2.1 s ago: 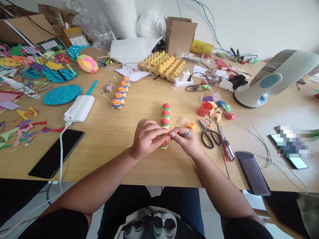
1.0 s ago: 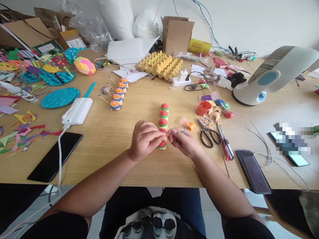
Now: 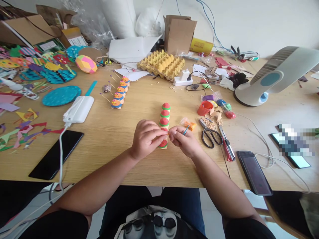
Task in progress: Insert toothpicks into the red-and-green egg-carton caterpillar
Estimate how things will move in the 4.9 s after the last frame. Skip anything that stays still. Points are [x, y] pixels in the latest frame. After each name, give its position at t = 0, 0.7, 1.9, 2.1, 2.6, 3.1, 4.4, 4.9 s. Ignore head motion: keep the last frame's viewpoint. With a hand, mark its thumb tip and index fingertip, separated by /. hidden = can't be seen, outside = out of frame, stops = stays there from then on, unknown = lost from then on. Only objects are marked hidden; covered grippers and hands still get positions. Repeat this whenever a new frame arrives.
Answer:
right hand: [171, 130]/[170, 135] [169, 132]/[170, 136] [168, 134]/[169, 137] [170, 132]/[166, 136] [174, 128]/[174, 136] [173, 129]/[171, 136] [172, 128]/[170, 137] [169, 131]/[172, 143]

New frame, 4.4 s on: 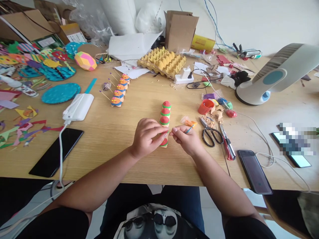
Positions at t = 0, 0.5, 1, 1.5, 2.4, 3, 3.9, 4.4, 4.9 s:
right hand: [173, 127]/[170, 135] [170, 130]/[172, 141] [170, 130]/[168, 133] [168, 133]/[168, 134] [172, 128]/[169, 133] [169, 132]/[169, 134] [169, 132]/[170, 135] stops

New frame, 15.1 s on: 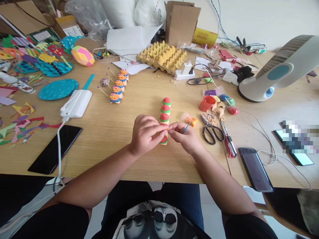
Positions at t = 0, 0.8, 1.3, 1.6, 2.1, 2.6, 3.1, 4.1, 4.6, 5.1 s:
tiny orange clay piece: [167, 129] [168, 129] [168, 130] [168, 130] [168, 130] [167, 130] [166, 129] hidden hidden [162, 122]
left hand: [165, 129]/[167, 129] [165, 129]/[169, 128] [165, 131]/[170, 129] [166, 132]/[171, 129] [167, 129]/[167, 130] [166, 129]/[167, 131] [165, 128]/[166, 130] [160, 126]/[161, 129] [163, 127]/[163, 127] [162, 123]/[162, 123]
right hand: [168, 131]/[167, 131] [167, 131]/[168, 131] [168, 131]/[169, 131] [168, 130]/[169, 131] [167, 132]/[168, 132] [166, 132]/[168, 132] [167, 132]/[169, 132] [173, 125]/[175, 125] stops

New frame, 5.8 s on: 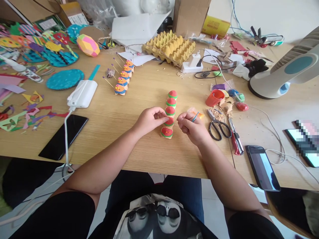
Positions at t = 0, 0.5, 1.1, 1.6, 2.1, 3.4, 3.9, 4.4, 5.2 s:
thin blue-handled craft tool: [194, 118] [194, 118] [198, 116] [191, 124] [189, 124] [190, 119] [191, 119] [190, 119] [195, 117]
left hand: [171, 118]/[166, 118] [168, 114]/[166, 116] [156, 104]/[162, 108] [120, 191]/[129, 189] unknown
right hand: [178, 119]/[180, 120] [178, 117]/[179, 120] [183, 114]/[184, 116] [186, 116]/[187, 116] [185, 115]/[185, 118] [183, 115]/[183, 113] [180, 116]/[180, 115] [179, 117]/[177, 114] [183, 114]/[180, 121]

